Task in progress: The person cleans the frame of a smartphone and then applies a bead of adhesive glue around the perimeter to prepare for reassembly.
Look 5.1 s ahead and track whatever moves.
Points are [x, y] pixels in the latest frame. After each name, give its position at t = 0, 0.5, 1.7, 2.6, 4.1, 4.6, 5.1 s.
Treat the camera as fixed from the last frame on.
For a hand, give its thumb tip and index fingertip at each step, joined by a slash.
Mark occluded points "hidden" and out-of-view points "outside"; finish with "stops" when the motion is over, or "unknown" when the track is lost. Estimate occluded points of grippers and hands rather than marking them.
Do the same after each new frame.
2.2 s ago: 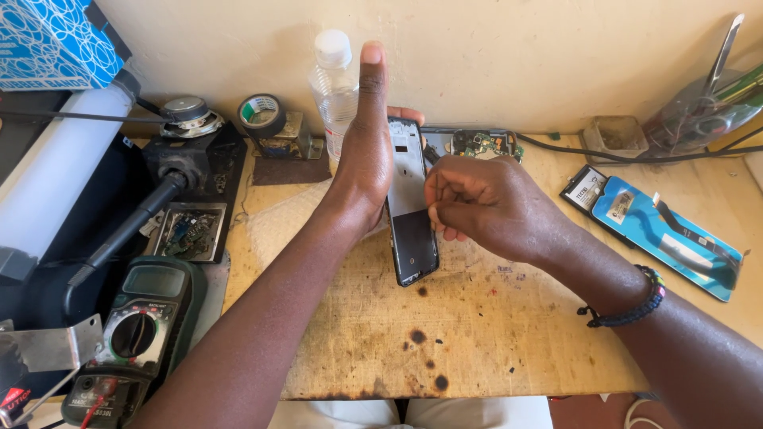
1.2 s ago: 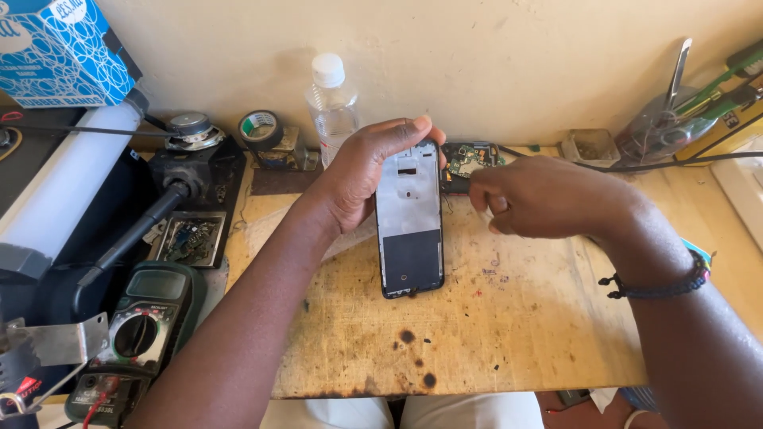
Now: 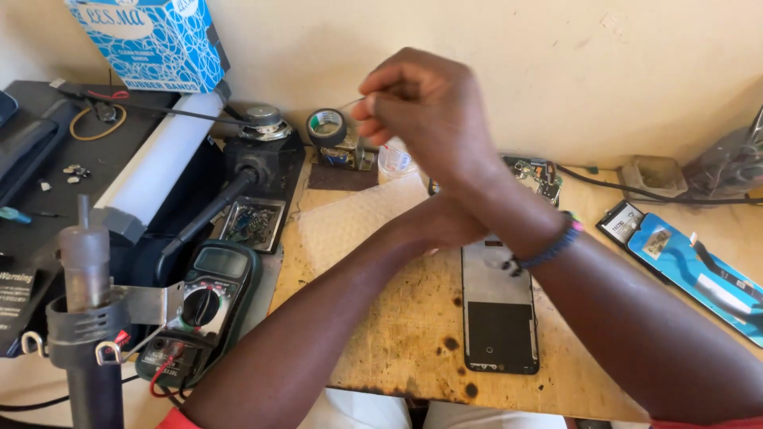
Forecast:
smartphone frame: [500, 294] [496, 297] [517, 271] [498, 296] [502, 311] stops
yellow GSE glue box: outside outside outside outside hidden [618, 158] [537, 156]
left hand: [490, 212]/[526, 186] [487, 211]/[518, 178] [503, 192]/[509, 190] [492, 256]/[500, 247] [485, 273]/[494, 262] [514, 267]/[500, 238] [514, 198]/[515, 130]
right hand: [373, 98]/[365, 101] [304, 111]/[310, 124] [513, 131]/[499, 126] outside unknown

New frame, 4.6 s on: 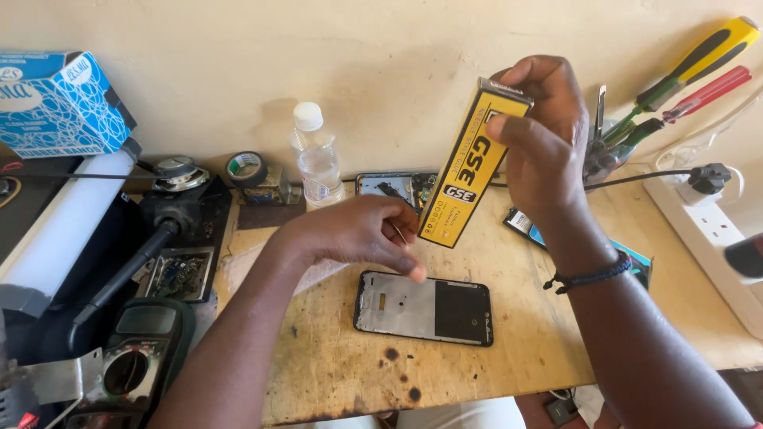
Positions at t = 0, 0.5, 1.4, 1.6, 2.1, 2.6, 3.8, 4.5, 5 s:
yellow GSE glue box: [473, 164] [423, 169] [408, 163] [412, 171] [423, 183] [403, 175] [266, 255] stops
yellow T-7000 glue tube: hidden hidden hidden hidden hidden [470, 138] [404, 117] [450, 143] [467, 129]
small black glue cap: hidden hidden hidden hidden hidden hidden hidden [404, 204] [413, 185]
left hand: [424, 268]/[413, 244] [418, 208]/[405, 150] [397, 203]/[401, 143] [404, 214]/[412, 151] [408, 224]/[414, 162] [422, 209]/[395, 162] [376, 166]/[364, 151] [405, 155]/[406, 145] [417, 191]/[412, 183]
right hand: [495, 125]/[512, 88] [440, 157]/[438, 115] [474, 129]/[458, 89] [451, 154]/[440, 143] [469, 157]/[466, 157] [481, 102]/[462, 106] [473, 121]/[458, 115] [416, 197]/[410, 151] [431, 141]/[438, 129]

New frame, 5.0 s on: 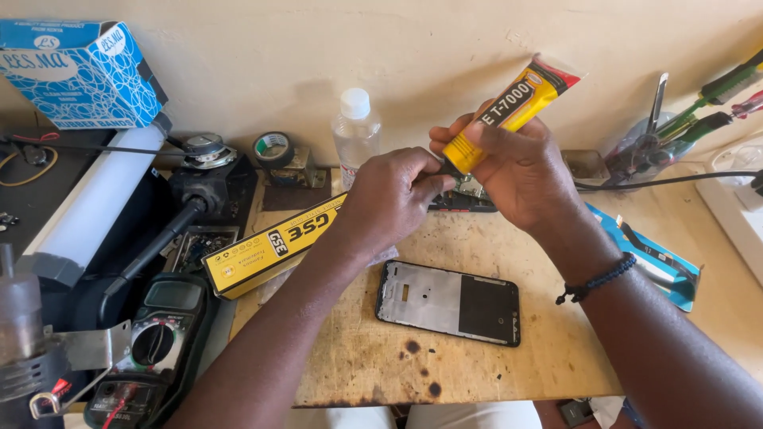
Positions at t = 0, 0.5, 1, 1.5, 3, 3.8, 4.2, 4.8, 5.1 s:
smartphone frame: [448, 303] [448, 303] [448, 303] [448, 303] [448, 303] [448, 303] [451, 313] [468, 303] [472, 241]
yellow T-7000 glue tube: [507, 116] [504, 123] [517, 118] [525, 111] [570, 89] [559, 96] [558, 95] [566, 88] [578, 80]
small black glue cap: [444, 174] [440, 168] hidden hidden hidden [467, 249] [467, 249] hidden hidden
left hand: [448, 180]/[442, 171] [433, 171]/[440, 176] [451, 165]/[463, 199] [458, 159]/[469, 198] [482, 225]/[459, 243] [445, 277]/[444, 281] [451, 278]/[450, 286] [491, 288]/[497, 274] [470, 216]/[489, 202]
right hand: [467, 128]/[475, 114] [485, 125]/[475, 113] [505, 118]/[489, 112] [515, 123]/[519, 85] [556, 91]/[582, 60] [541, 99]/[545, 87] [542, 99]/[542, 86] [555, 85]/[593, 47] [564, 82]/[595, 44]

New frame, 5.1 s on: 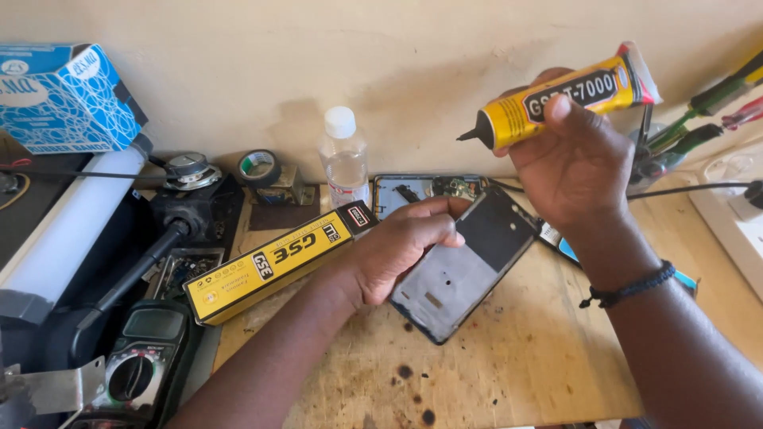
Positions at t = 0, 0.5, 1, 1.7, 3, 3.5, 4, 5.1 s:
smartphone frame: [463, 262] [435, 239] [430, 230] [438, 240] stops
yellow T-7000 glue tube: [565, 99] [534, 111] [501, 137] [497, 150] [493, 153] stops
left hand: [460, 237]/[479, 220] [393, 154]/[440, 162] [388, 152]/[457, 157] [398, 162]/[459, 158] stops
right hand: [551, 101]/[581, 62] [508, 116]/[517, 114] [478, 135]/[486, 128] [465, 154]/[479, 137] [461, 159]/[468, 148] [462, 158]/[473, 144] [462, 159]/[471, 147] [461, 157]/[486, 145]

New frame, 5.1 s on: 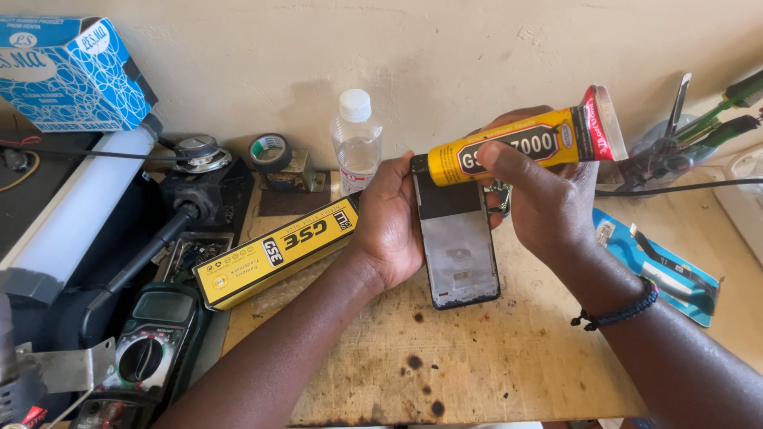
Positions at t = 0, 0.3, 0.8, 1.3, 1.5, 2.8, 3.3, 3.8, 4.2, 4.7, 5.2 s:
left hand: [415, 149]/[477, 151] [416, 150]/[477, 153] [415, 151]/[477, 154] [416, 151]/[477, 155] [418, 150]/[478, 155] [413, 150]/[464, 155] [411, 149]/[462, 154] [410, 149]/[459, 151] stops
right hand: [486, 146]/[512, 134] [486, 147]/[513, 134] [484, 151]/[515, 137] [483, 154]/[519, 136] [483, 153]/[526, 131] [480, 158]/[511, 139] [479, 160]/[495, 150] [477, 164]/[502, 151] [477, 161]/[497, 150] [475, 167]/[495, 152] [474, 168]/[494, 152]

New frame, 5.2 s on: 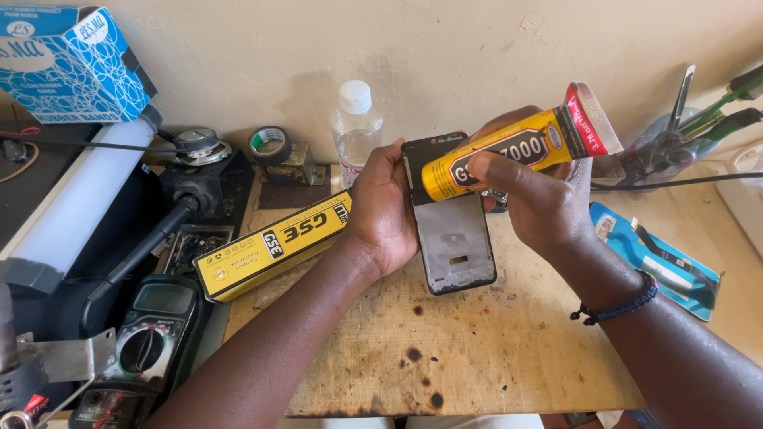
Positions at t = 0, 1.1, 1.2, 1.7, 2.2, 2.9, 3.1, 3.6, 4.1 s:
left hand: [410, 140]/[460, 140] [403, 139]/[453, 139] [405, 139]/[458, 137] [398, 135]/[451, 134] [393, 134]/[440, 132] [394, 134]/[441, 133] [392, 135]/[437, 136] [393, 134]/[441, 133] [392, 135]/[435, 137]
right hand: [475, 161]/[496, 144] [473, 163]/[495, 145] [473, 165]/[484, 149] [490, 145]/[510, 129] [466, 160]/[477, 150] [467, 164]/[478, 150] stops

